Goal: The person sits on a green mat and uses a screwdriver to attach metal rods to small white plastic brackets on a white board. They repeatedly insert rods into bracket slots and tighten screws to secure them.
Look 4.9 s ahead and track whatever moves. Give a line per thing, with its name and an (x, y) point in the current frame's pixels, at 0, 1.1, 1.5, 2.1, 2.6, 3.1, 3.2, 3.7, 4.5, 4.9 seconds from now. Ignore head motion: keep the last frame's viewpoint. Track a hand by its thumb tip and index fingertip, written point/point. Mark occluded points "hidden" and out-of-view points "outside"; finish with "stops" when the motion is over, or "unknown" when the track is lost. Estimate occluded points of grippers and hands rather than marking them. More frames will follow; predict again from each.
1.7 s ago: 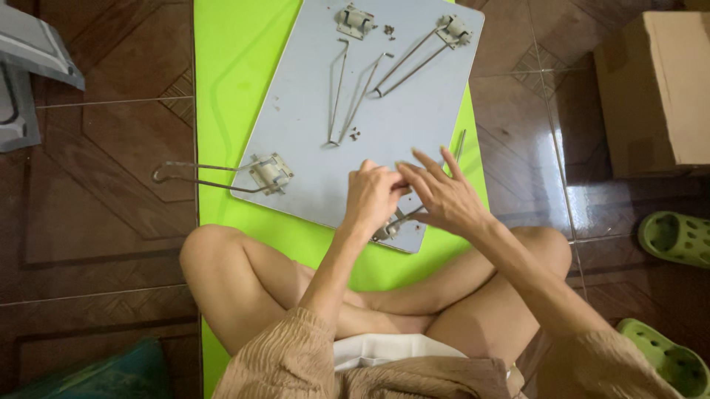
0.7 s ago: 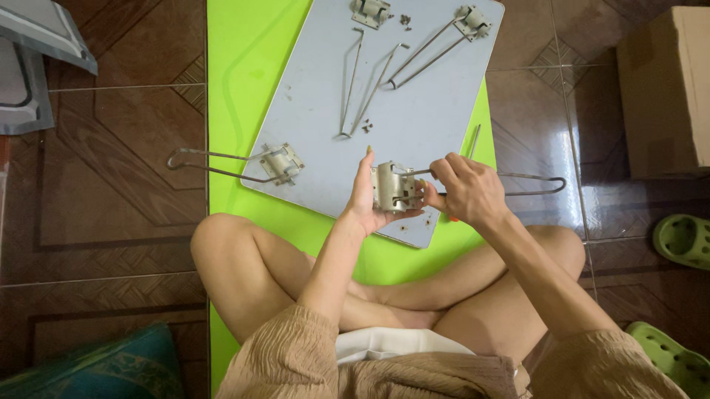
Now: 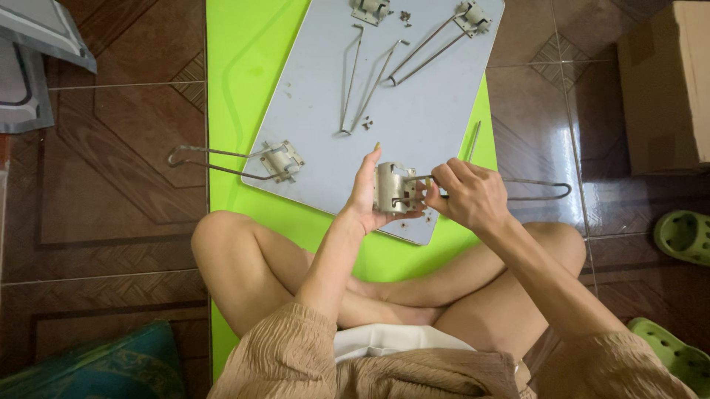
off-white hinge bracket: (395, 188) (405, 189) (402, 194) (423, 181) (401, 183) (417, 190) (413, 188) (408, 187) (400, 187) (396, 182)
V-shaped metal rod leg: (490, 188) (486, 190) (494, 182) (492, 238) (460, 239) (468, 210) (472, 213) (470, 221) (464, 227) (489, 216)
left hand: (375, 148)/(417, 176) (384, 146)/(430, 173) (378, 153)/(424, 178) (376, 145)/(398, 155) (383, 146)/(410, 150) (400, 166)/(420, 158) (395, 161)/(417, 156) (386, 159)/(412, 155) (365, 150)/(410, 152) (369, 151)/(399, 148)
right hand: (432, 180)/(441, 180) (433, 171)/(442, 173) (422, 170)/(437, 181) (438, 175)/(434, 207) (416, 171)/(404, 200) (413, 206)/(424, 195) (417, 204)/(429, 199) (419, 210)/(431, 215) (417, 208)/(425, 214) (415, 204)/(442, 194)

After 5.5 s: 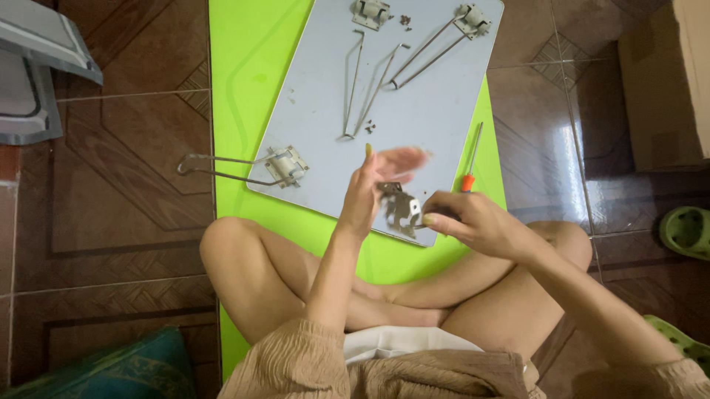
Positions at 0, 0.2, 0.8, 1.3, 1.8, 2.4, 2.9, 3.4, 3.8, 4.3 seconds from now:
off-white hinge bracket: (401, 209) (410, 168) (391, 181) (385, 180) (374, 173) (345, 168) (348, 164) (398, 159) stops
V-shaped metal rod leg: (488, 227) (509, 216) (502, 214) (481, 222) (478, 179) (411, 113) (393, 99) (440, 98) stops
white rectangular board with attached legs: (378, 102) (378, 102) (378, 102) (378, 102) (378, 102) (378, 102) (378, 102) (378, 102) (392, 78) (376, 80)
left hand: (364, 146)/(410, 153) (388, 174)/(397, 139) (367, 156)/(394, 149) (361, 154)/(387, 147) (356, 164)/(372, 156) (350, 176)/(341, 165) (345, 177)/(338, 167) (331, 167)/(299, 129) (269, 147)/(270, 154) (273, 171)/(268, 172)
right hand: (430, 217)/(434, 218) (431, 189)/(459, 188) (420, 184)/(448, 196) (424, 188)/(441, 203) (433, 168)/(454, 143) (396, 185)/(383, 145) (387, 182)/(369, 145) (474, 168)/(485, 166) (439, 201)/(444, 222) (450, 196)/(446, 216)

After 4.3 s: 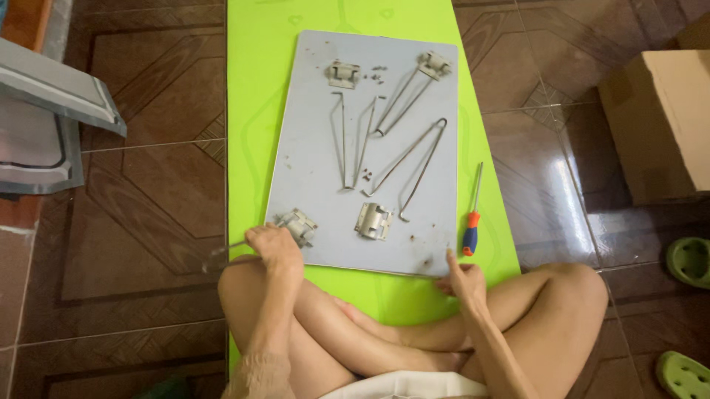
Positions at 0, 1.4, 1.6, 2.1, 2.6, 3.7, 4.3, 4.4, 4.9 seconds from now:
orange and blue screwdriver: (473, 217) (375, 188) (328, 199) (327, 192) (327, 192) (332, 199) (333, 191) (330, 193) (340, 201)
left hand: (278, 235)/(273, 236) (313, 198)/(314, 170) (304, 198)/(306, 176) (331, 203)/(329, 197) (329, 203)/(328, 196) (334, 211)/(333, 204) (335, 209)/(330, 198) (334, 211)/(333, 202) (334, 210)/(335, 202)
right hand: (451, 253)/(450, 273) (391, 161)/(399, 159) (322, 179)/(339, 169) (313, 179)/(330, 172) (313, 178)/(329, 172) (307, 168)/(333, 204) (317, 199)/(333, 185) (323, 208)/(324, 191) (326, 180)/(364, 202)

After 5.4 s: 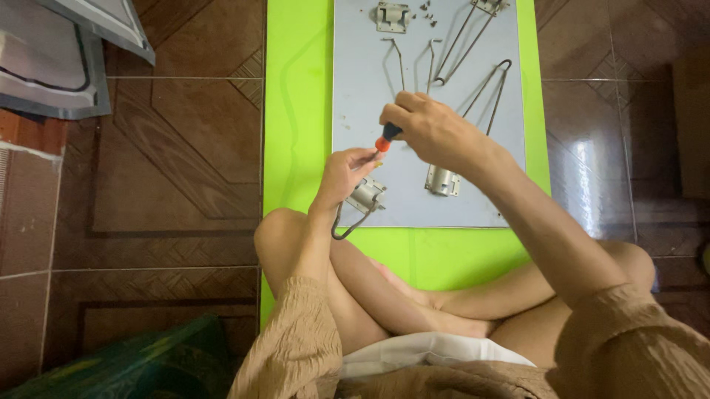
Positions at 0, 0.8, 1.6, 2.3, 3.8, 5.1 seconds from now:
orange and blue screwdriver: (384, 143) (387, 152) (394, 141) (383, 148) (394, 157) (392, 154)
left hand: (377, 162)/(379, 149) (381, 169)/(372, 166) (373, 165)/(380, 155) (376, 166)/(371, 158) (377, 174)/(375, 168) (376, 173)/(376, 164)
right hand: (397, 141)/(391, 124) (409, 147)/(396, 138) (417, 132)/(406, 116) (392, 144)/(393, 128) (388, 132)/(421, 146) (396, 163)/(394, 134)

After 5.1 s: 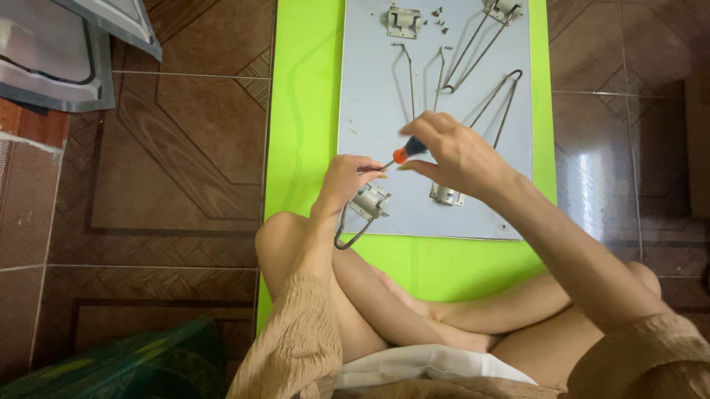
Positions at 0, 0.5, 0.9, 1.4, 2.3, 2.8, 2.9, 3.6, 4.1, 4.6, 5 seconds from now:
orange and blue screwdriver: (401, 156) (391, 159) (403, 161) (395, 161) (427, 155) (425, 162) (428, 164) (423, 170) (420, 174) (394, 157) (404, 163)
left hand: (383, 175)/(382, 165) (383, 177)/(374, 169) (385, 178)/(381, 168) (376, 180)/(375, 166) (369, 171)/(370, 165) (380, 171)/(383, 161) (348, 152)/(356, 147) (397, 182)/(402, 149) (415, 182)/(412, 176) (402, 158)/(390, 164) (402, 169)/(400, 159)
right hand: (407, 166)/(407, 137) (405, 161)/(399, 153) (390, 131)/(418, 129) (404, 156)/(400, 147) (455, 123)/(456, 116) (438, 122)/(447, 120) (440, 124)/(446, 123) (407, 155)/(418, 150) (417, 154)/(399, 148) (386, 164)/(411, 154) (406, 178)/(401, 160)

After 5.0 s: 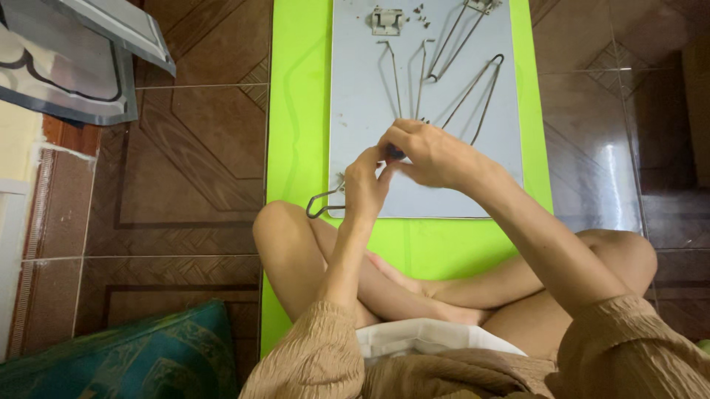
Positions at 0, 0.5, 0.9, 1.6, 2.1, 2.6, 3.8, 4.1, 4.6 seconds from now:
orange and blue screwdriver: (392, 153) (383, 149) (386, 143) (392, 165) (396, 164) (389, 165) (396, 160) (401, 162) (411, 157)
left hand: (392, 160)/(390, 151) (392, 160)/(385, 141) (392, 154)/(377, 151) (404, 162)/(385, 161) (387, 166)/(399, 164) (381, 166)/(395, 159) (386, 168)/(395, 160) (392, 171)/(394, 159) (390, 194)/(398, 184)
right hand: (391, 166)/(386, 150) (380, 156)/(387, 140) (373, 152)/(407, 142) (376, 146)/(419, 149) (399, 166)/(392, 156) (385, 165)/(401, 145) (401, 158)/(392, 149) (410, 156)/(435, 147) (431, 156)/(427, 136)

